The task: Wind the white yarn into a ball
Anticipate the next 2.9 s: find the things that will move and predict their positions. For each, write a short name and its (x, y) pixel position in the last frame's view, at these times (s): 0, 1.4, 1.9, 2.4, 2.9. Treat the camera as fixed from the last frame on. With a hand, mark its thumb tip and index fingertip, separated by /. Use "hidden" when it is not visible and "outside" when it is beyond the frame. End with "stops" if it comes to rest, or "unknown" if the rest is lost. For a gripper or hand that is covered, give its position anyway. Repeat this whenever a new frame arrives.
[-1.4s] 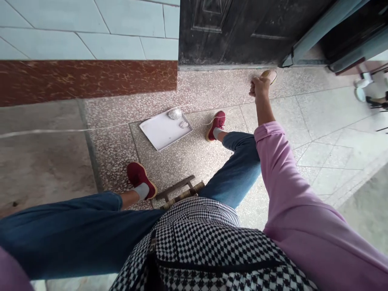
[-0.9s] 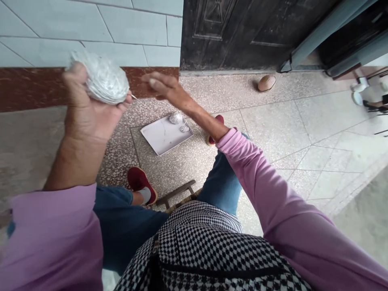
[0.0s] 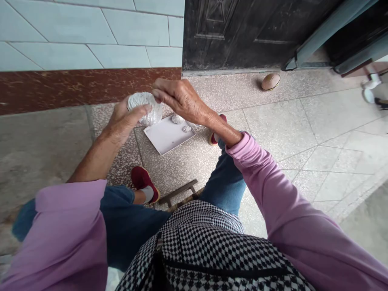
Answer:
large white yarn ball: (145, 107) (40, 58) (60, 64) (75, 68) (123, 84)
left hand: (146, 98)/(140, 99) outside/(42, 38) unknown
right hand: (137, 91)/(159, 107) (146, 83)/(157, 106) (310, 53)/(312, 86) unknown

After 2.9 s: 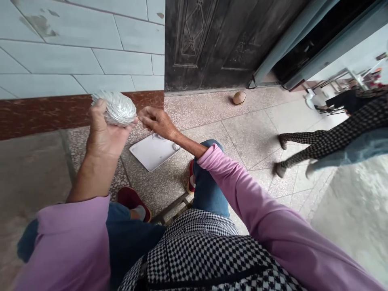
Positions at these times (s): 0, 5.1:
right hand: (131, 120)/(136, 119) (183, 122)/(190, 128)

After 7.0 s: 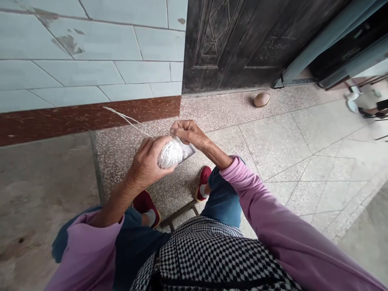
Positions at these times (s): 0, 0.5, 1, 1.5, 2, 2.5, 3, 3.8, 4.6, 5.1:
large white yarn ball: (169, 154) (162, 153) (147, 145) (137, 142) (138, 138) (143, 140) (44, 123) (100, 113) (8, 128) hidden
left hand: (168, 160)/(171, 139) (172, 162)/(162, 141) (142, 147)/(146, 135) (131, 140)/(132, 127) (128, 134)/(133, 122) (134, 136)/(136, 126) outside/(34, 111) (57, 100)/(94, 103) outside unknown
right hand: (157, 130)/(174, 134) (157, 135)/(168, 135) (159, 136)/(167, 136) (152, 130)/(160, 135) (163, 129)/(165, 133) (173, 124)/(173, 126) unknown

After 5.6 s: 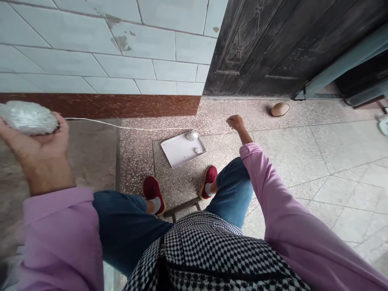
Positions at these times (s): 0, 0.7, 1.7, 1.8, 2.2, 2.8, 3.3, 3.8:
large white yarn ball: hidden (122, 104) (172, 126) (175, 128) (176, 131) (158, 112) (152, 114) (176, 135)
right hand: (228, 122)/(224, 123) (146, 114)/(147, 113) (174, 114)/(188, 119) (174, 114)/(191, 117) (164, 113)/(187, 115) (163, 111)/(178, 123) (158, 136)/(171, 142) (170, 115)/(188, 121)

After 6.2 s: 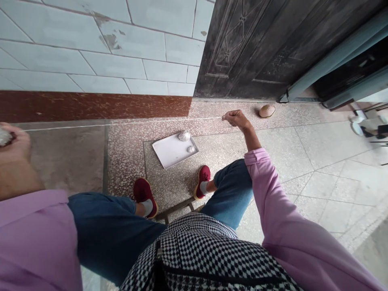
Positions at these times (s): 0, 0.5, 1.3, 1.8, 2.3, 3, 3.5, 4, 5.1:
large white yarn ball: hidden (52, 100) (128, 100) (118, 102) (15, 117) (112, 104) (123, 105) (147, 123) (160, 130)
right hand: (217, 117)/(224, 121) (206, 114)/(201, 113) (138, 108)/(150, 122) (156, 114)/(165, 125) (229, 116)/(230, 122) (175, 113)/(170, 114) (133, 120)/(143, 127) (162, 124)/(165, 131) (158, 103)/(176, 113)

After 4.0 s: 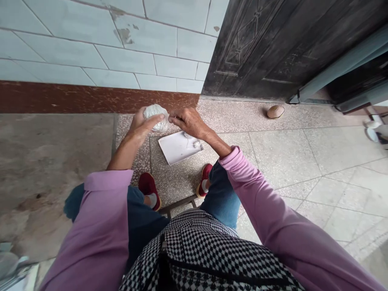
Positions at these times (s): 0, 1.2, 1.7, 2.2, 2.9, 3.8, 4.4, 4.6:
large white yarn ball: (156, 118) (168, 125) (154, 110) (145, 105) (165, 121) (166, 117) (162, 115) (160, 114)
left hand: (164, 113)/(154, 109) (166, 122)/(172, 122) (145, 102)/(157, 100) (125, 91)/(142, 95) (166, 121)/(164, 105) (161, 108)/(162, 114) (164, 113)/(161, 106) (162, 111)/(158, 103)
right hand: (169, 119)/(172, 127) (167, 98)/(185, 109) (162, 111)/(172, 122) (166, 122)/(166, 129) (175, 115)/(172, 116) unknown

